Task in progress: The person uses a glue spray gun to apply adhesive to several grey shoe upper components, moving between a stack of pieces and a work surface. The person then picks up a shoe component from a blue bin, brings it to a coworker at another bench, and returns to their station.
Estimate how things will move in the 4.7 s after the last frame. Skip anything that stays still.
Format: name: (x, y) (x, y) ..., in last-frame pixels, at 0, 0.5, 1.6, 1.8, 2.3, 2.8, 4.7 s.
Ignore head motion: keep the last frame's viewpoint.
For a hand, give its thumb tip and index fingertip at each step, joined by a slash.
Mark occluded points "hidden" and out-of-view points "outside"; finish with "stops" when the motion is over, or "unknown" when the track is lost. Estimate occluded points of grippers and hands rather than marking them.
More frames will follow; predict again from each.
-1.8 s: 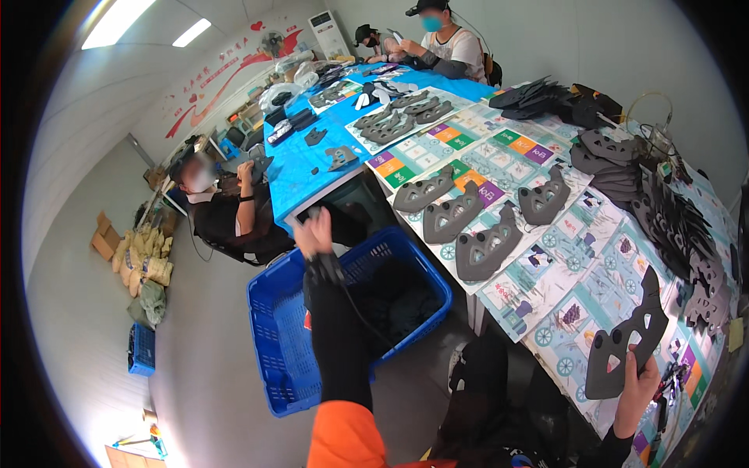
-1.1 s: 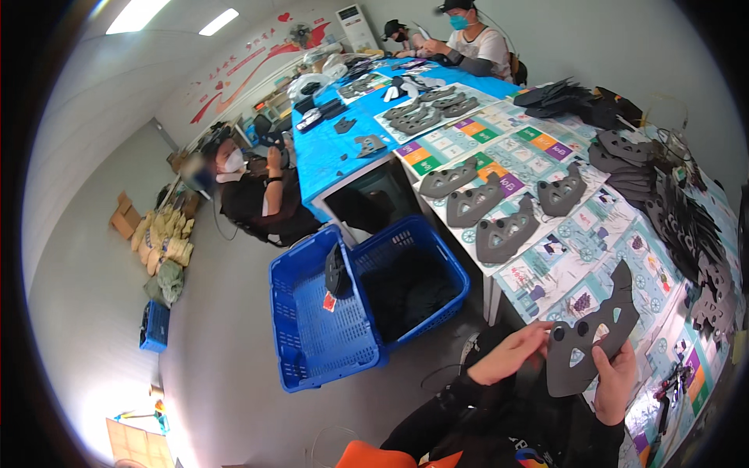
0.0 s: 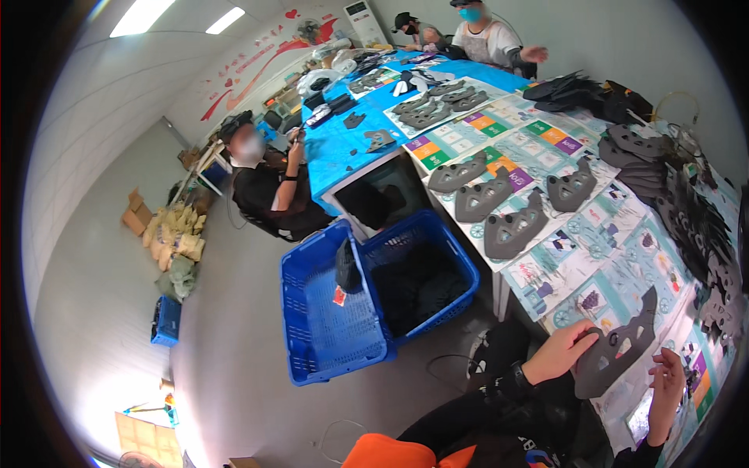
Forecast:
grey shoe upper piece with cutouts: (620, 347) (615, 338) (607, 338) (622, 342) (612, 363) (611, 369) (646, 369)
left hand: (591, 337)/(590, 336) (588, 329)/(589, 327) (577, 328)/(580, 325) (584, 332)/(585, 324) (584, 347)/(585, 343) (583, 356)/(585, 354) unknown
right hand: (657, 368)/(661, 352) (659, 368)/(661, 354) (649, 380)/(647, 375) (655, 380)/(656, 371) (645, 372)/(642, 364) (641, 374)/(646, 367) (668, 385)/(675, 378)

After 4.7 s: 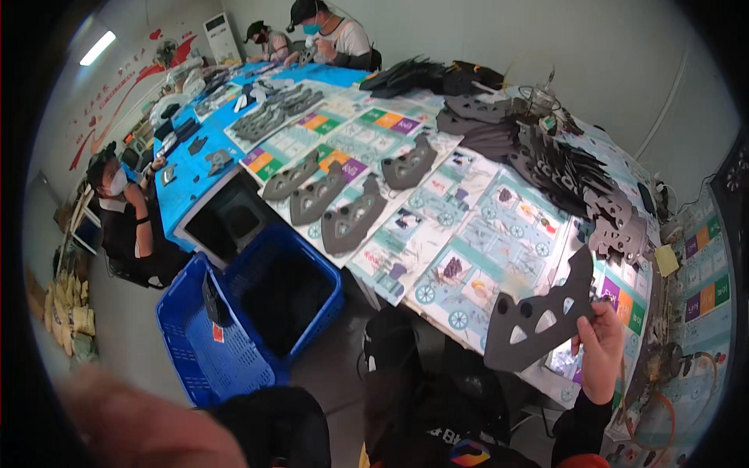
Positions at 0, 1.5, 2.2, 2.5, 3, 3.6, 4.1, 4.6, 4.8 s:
grey shoe upper piece with cutouts: (545, 321) (507, 306) (510, 297) stops
black and red glue spray gun: hidden (591, 330) (564, 330) (544, 334) (544, 334) (546, 333) (558, 326) (560, 309) (562, 306)
right hand: (581, 328)/(587, 319) (584, 358)/(603, 328) (575, 354)/(557, 330) (543, 349)/(534, 336) (541, 345)/(535, 335) (543, 346)/(539, 331) (552, 344)/(551, 322) (553, 323)/(555, 312) (554, 319)/(555, 311)

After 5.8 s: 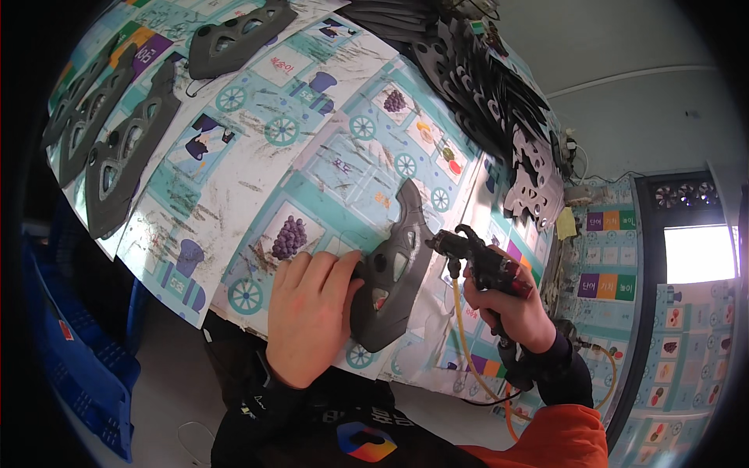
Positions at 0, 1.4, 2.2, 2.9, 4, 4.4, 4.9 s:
grey shoe upper piece with cutouts: hidden (396, 269) (396, 269) (397, 267) outside (192, 18) (199, 14)
black and red glue spray gun: (482, 261) (468, 282) (457, 314) (442, 331) (490, 293) stops
right hand: (470, 295)/(469, 273) (460, 314)/(457, 291) (456, 348)/(451, 323) (445, 360)/(436, 333) (483, 316)/(503, 295) (478, 318)/(499, 298) (478, 323)/(496, 304)

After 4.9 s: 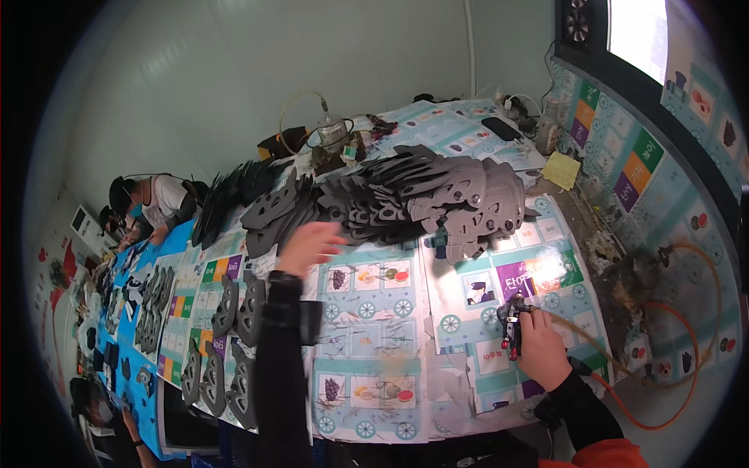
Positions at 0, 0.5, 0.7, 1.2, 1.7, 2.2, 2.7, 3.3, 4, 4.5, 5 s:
grey shoe upper piece with cutouts: (465, 235) (463, 228) (462, 218) (362, 381) (374, 388) (382, 387) (370, 388) stops
black and red glue spray gun: (513, 324) (506, 322) (503, 325) (525, 316) (458, 358) (438, 393) (430, 404) (432, 403) (431, 401) (441, 385) (440, 373)
left hand: (334, 224)/(337, 230) (452, 247)/(445, 258) (428, 226)/(420, 230) (347, 316)/(348, 317) (370, 400)/(333, 379) (384, 398)/(365, 386) (374, 398)/(363, 385) stops
right hand: (526, 346)/(525, 322) (520, 338)/(519, 326) (518, 337)/(517, 326) (532, 337)/(521, 319) (477, 380)/(452, 368) (462, 409)/(436, 401) (434, 423)/(432, 414) (441, 419)/(430, 405) (440, 418)/(429, 403) (452, 407)/(435, 380) (448, 397)/(440, 374)

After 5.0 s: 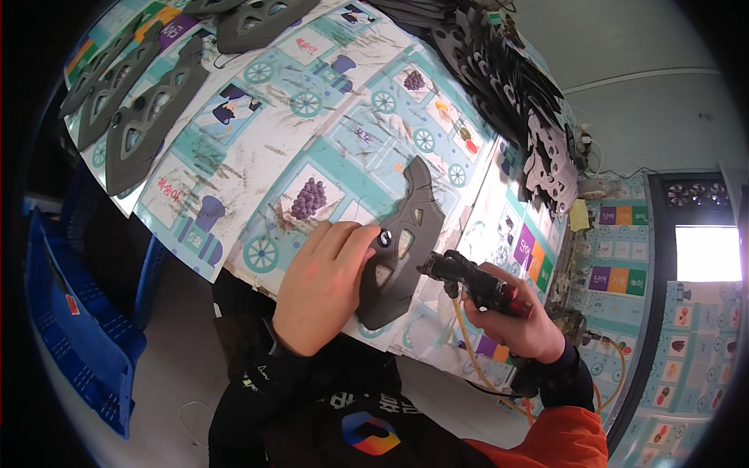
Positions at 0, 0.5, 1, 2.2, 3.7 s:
black and red glue spray gun: (477, 283) (485, 266) (490, 249) (479, 258) (447, 293)
right hand: (473, 316)/(470, 282) (475, 301)/(472, 269) (476, 284)/(478, 268) (472, 293)/(470, 268) (452, 323)/(447, 286)

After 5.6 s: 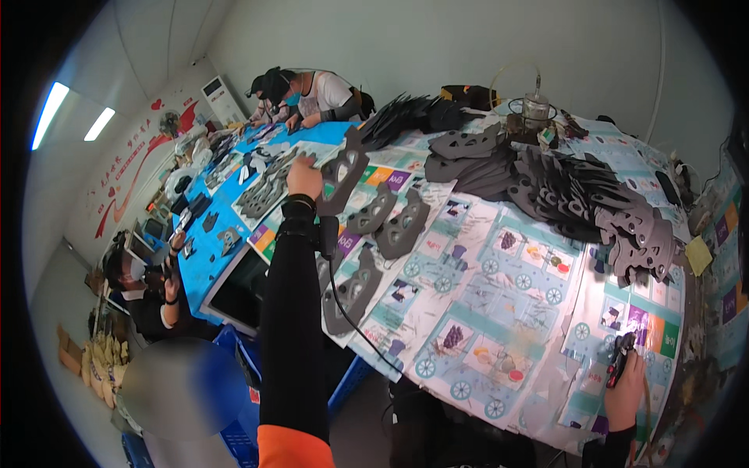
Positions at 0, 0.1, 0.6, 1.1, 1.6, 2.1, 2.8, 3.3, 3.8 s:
grey shoe upper piece with cutouts: (343, 173) (346, 183) (351, 197) stops
black and red glue spray gun: (619, 358) (620, 356) (617, 352) (601, 383) stops
left hand: (312, 168)/(310, 159) (320, 178)/(316, 169) (327, 182)/(319, 165) (279, 261)/(259, 233) (239, 370)/(202, 358) (202, 396)/(194, 387) (418, 408)/(411, 395) (419, 409)/(413, 394) (419, 414)/(377, 398)

